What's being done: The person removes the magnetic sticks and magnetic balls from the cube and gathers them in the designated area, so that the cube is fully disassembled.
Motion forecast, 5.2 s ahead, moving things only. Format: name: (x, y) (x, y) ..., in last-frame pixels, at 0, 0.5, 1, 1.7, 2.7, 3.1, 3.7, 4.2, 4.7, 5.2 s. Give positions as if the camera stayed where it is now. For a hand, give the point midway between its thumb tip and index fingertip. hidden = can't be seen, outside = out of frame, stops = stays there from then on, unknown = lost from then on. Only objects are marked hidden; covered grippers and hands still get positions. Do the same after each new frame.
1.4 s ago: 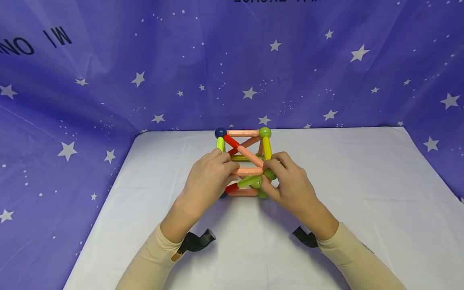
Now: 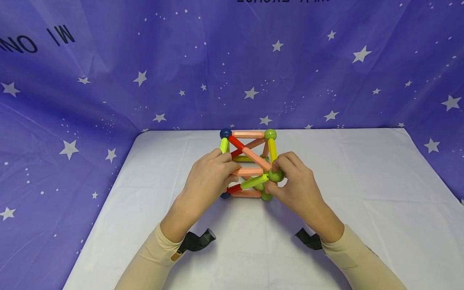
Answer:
green magnetic ball: (276, 175) (279, 174) (303, 162) (312, 145) (293, 145) stops
pink magnetic stick: (257, 159) (258, 161) (277, 161) (311, 169) hidden hidden hidden (303, 173) (291, 179) (287, 179)
right hand: (273, 178) (272, 178) (299, 163) (308, 143) (292, 141) (291, 141) (303, 148) (297, 164) (288, 170) (286, 164)

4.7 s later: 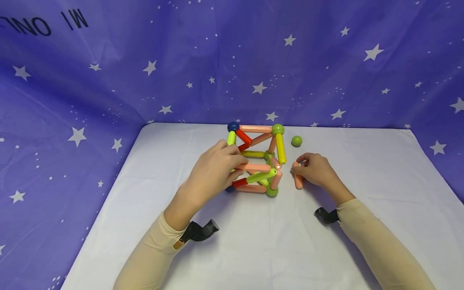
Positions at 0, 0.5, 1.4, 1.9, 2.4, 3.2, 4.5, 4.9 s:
yellow magnetic stick: (281, 149) (281, 149) (281, 150) (293, 147) (301, 161) (300, 174) stops
pink magnetic stick: (254, 168) (254, 168) (254, 168) (254, 168) (254, 168) (254, 168) (242, 182) (260, 207)
left hand: (244, 171) (245, 170) (244, 170) (244, 170) (243, 170) (243, 169) (230, 172) (231, 174)
right hand: (294, 166) (292, 161) (280, 137) (288, 136) (295, 150) (300, 165) (238, 182) (256, 210)

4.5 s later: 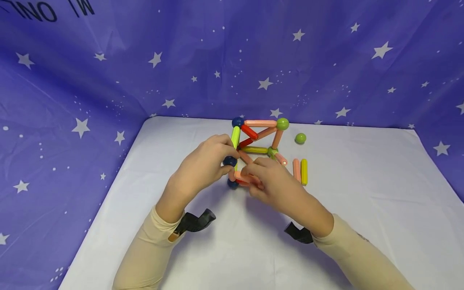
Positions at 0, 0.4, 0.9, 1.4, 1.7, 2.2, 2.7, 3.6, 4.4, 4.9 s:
pink magnetic stick: (247, 179) (265, 204) (311, 178) (312, 172) stops
pink magnetic stick: (281, 160) (281, 160) (281, 160) (281, 160) (281, 160) (281, 160) (281, 159) (297, 155) (318, 166) (316, 171)
right hand: (244, 179) (261, 206) (311, 179) (314, 168) (312, 168) (308, 164) (282, 151) (292, 145) (317, 158) (311, 163)

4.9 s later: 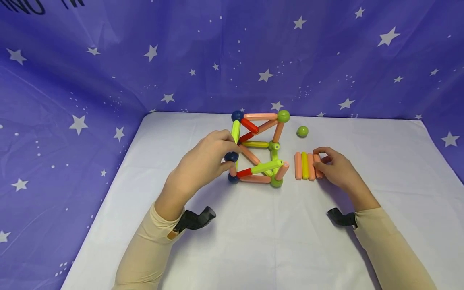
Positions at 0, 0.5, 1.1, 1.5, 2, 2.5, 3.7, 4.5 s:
lime green magnetic stick: (267, 166) (267, 166) (267, 166) (265, 168) (264, 166) (275, 150) (326, 163) hidden
right hand: (314, 157) (314, 151) (283, 148) (264, 169) (262, 167) (275, 151) (327, 157) (310, 154)

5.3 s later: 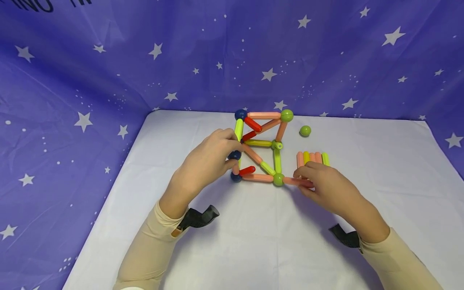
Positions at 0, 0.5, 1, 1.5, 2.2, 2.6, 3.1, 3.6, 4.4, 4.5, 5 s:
pink magnetic stick: (298, 182) (297, 187) (305, 191) (327, 159) (332, 162) (331, 163) stops
short red magnetic stick: (247, 171) (247, 171) (247, 171) (247, 171) (247, 171) (247, 171) (247, 171) (247, 171) (247, 188) (249, 188) (285, 182)
right hand: (298, 186) (297, 193) (306, 192) (330, 159) (334, 161) (333, 162) (326, 155) (272, 164) (248, 190) (251, 191) (286, 186)

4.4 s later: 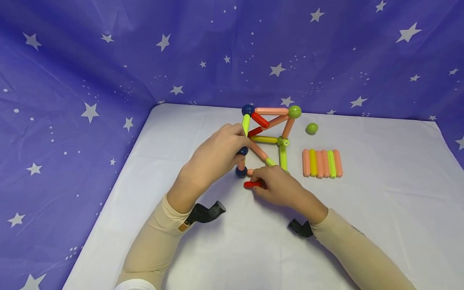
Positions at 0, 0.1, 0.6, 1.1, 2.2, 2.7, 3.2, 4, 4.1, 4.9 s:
short red magnetic stick: (253, 184) (255, 185) (291, 180) (316, 190) (308, 194) stops
short red magnetic stick: (260, 120) (260, 120) (260, 120) (260, 120) (260, 120) (260, 120) (257, 133) (296, 161) (303, 166) (320, 194)
right hand: (253, 186) (257, 188) (292, 183) (317, 194) (301, 171) (266, 129) (258, 132) (298, 164) (305, 168) (323, 196)

